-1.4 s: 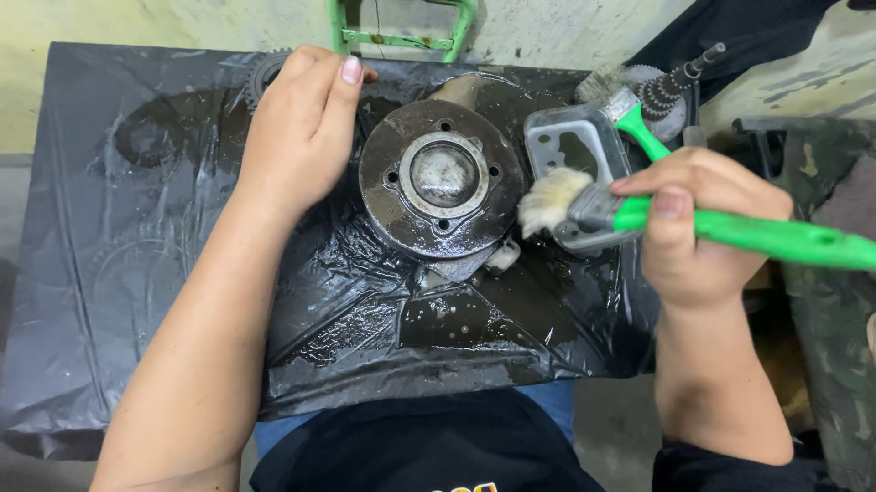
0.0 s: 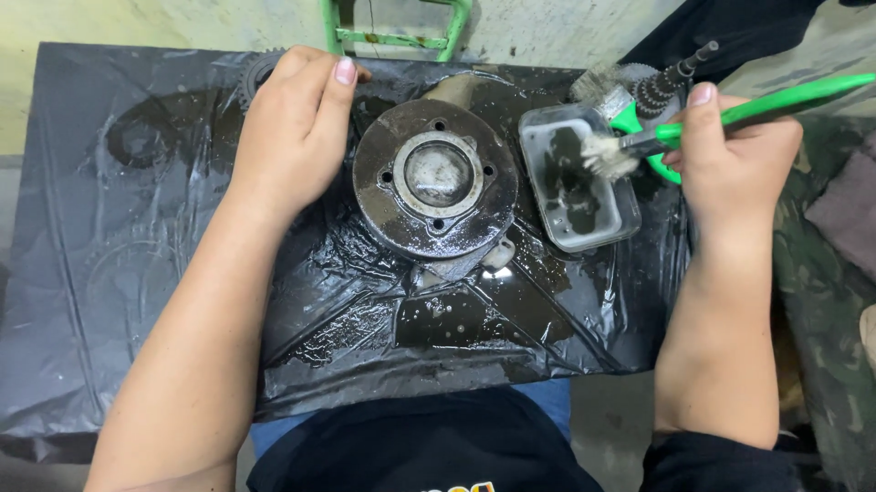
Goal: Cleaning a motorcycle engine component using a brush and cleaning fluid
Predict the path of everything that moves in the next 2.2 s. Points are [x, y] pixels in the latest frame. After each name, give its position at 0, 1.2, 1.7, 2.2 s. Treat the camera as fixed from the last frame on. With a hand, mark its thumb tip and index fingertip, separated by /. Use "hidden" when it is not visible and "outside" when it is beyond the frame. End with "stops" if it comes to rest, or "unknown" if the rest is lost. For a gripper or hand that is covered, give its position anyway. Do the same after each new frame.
green-handled brush with fluffy white bristles: [712, 124] [652, 148] [554, 147] [558, 133]
right hand: [707, 84]/[672, 134] [621, 113]/[583, 145] [520, 128]/[531, 168] [514, 118]/[532, 168]

